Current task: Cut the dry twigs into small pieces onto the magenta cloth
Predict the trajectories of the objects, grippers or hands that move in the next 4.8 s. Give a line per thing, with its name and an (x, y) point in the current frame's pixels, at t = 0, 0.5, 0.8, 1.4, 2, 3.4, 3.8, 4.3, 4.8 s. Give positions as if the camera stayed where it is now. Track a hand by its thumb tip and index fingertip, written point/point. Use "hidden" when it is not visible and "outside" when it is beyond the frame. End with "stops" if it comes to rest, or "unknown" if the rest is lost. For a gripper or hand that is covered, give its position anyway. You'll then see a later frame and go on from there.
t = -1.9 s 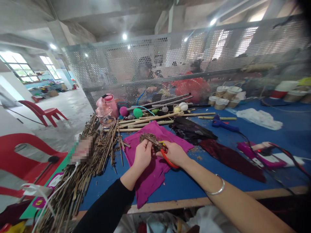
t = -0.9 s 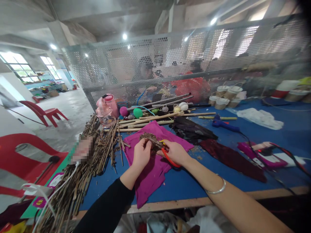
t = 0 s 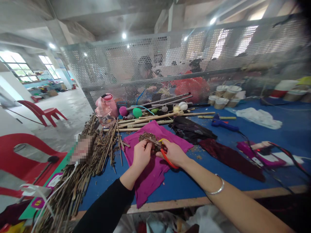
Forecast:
scissors with red and yellow handles: (161, 147) (163, 146) (162, 147) (160, 147) (161, 148) (160, 147) (161, 147) (165, 143) (167, 140)
left hand: (151, 142)/(154, 144) (149, 140)/(151, 141) (150, 142)/(152, 142) (151, 142)/(154, 144) (150, 142)/(153, 144) (152, 141)/(153, 142) (151, 140)/(152, 142) (149, 142)/(149, 141) (125, 145)/(126, 143)
right hand: (156, 154)/(159, 147) (158, 150)/(159, 145) (157, 154)/(159, 146) (156, 155)/(159, 147) (157, 151)/(160, 148) (155, 154)/(158, 146) (156, 152)/(159, 147) (161, 146)/(163, 143) (162, 143)/(166, 144)

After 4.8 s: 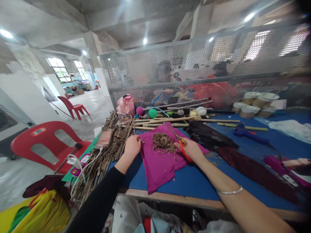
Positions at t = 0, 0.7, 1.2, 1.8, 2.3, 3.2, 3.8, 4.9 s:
left hand: (140, 140)/(142, 139) (133, 146)/(134, 144) (131, 143)/(130, 143) (139, 141)/(141, 141) (140, 141)/(142, 141) (143, 142)/(142, 142) (137, 146)/(137, 146) (141, 150)/(142, 147)
right hand: (175, 144)/(180, 146) (173, 145)/(178, 146) (173, 146)/(177, 146) (173, 147)/(176, 146) (173, 147)/(178, 148) (172, 148)/(179, 149) (175, 146)/(179, 146) (180, 105)/(185, 106)

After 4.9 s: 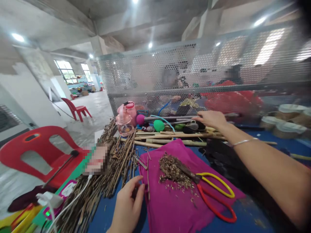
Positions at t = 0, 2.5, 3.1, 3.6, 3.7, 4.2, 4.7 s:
light blue bendy tube: (167, 121) (167, 121) (184, 131) (178, 107) (177, 102) (182, 116) (182, 116)
left hand: (143, 187)/(143, 179) (159, 226)/(156, 211) (151, 160)/(150, 154) (154, 167)/(155, 158) (156, 168)/(157, 160) (147, 165)/(149, 159) (144, 168)/(147, 161)
right hand: (193, 118)/(199, 119) (182, 186)/(177, 188) (180, 141)/(183, 144) unknown

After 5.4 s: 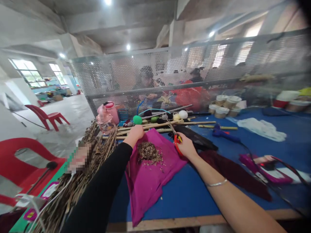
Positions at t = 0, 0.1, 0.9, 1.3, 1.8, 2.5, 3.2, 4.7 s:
scissors with red and yellow handles: (175, 136) (176, 137) (172, 144) (178, 143) (176, 140) (175, 140) (177, 137) (180, 139)
left hand: (145, 133)/(142, 134) (150, 134)/(148, 134) (133, 144)/(131, 145) (131, 142)/(130, 143) (124, 154)/(125, 152) (118, 155)/(117, 155) (135, 140)/(136, 141) (156, 135)/(154, 135)
right hand: (175, 142)/(175, 135) (176, 142)/(175, 135) (174, 150)/(172, 142) (179, 147)/(177, 141) (176, 144)/(176, 137) (176, 145)/(175, 139) (178, 142)/(176, 135) (181, 143)/(180, 138)

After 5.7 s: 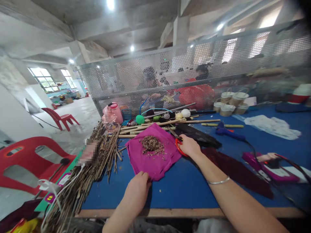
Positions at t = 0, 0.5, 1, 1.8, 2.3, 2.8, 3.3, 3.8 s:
scissors with red and yellow handles: (178, 139) (181, 138) (181, 139) (182, 138) (200, 165) (202, 165) (205, 165) (168, 149)
magenta cloth: (153, 153) (159, 163) (159, 162) (157, 164) stops
long thin dry twig: hidden hidden hidden hidden hidden (114, 141) (111, 138) (123, 135)
left hand: (150, 184)/(150, 183) (139, 165)/(140, 165) (126, 153)/(129, 156) (108, 156)/(107, 156) (112, 148)/(112, 149) (116, 152)/(116, 149) (111, 143)/(113, 141) (134, 145)/(135, 141)
right hand: (178, 143)/(179, 138) (182, 142)/(182, 136) (181, 142)/(181, 137) (176, 144)/(178, 140) (193, 169)/(191, 162) unknown

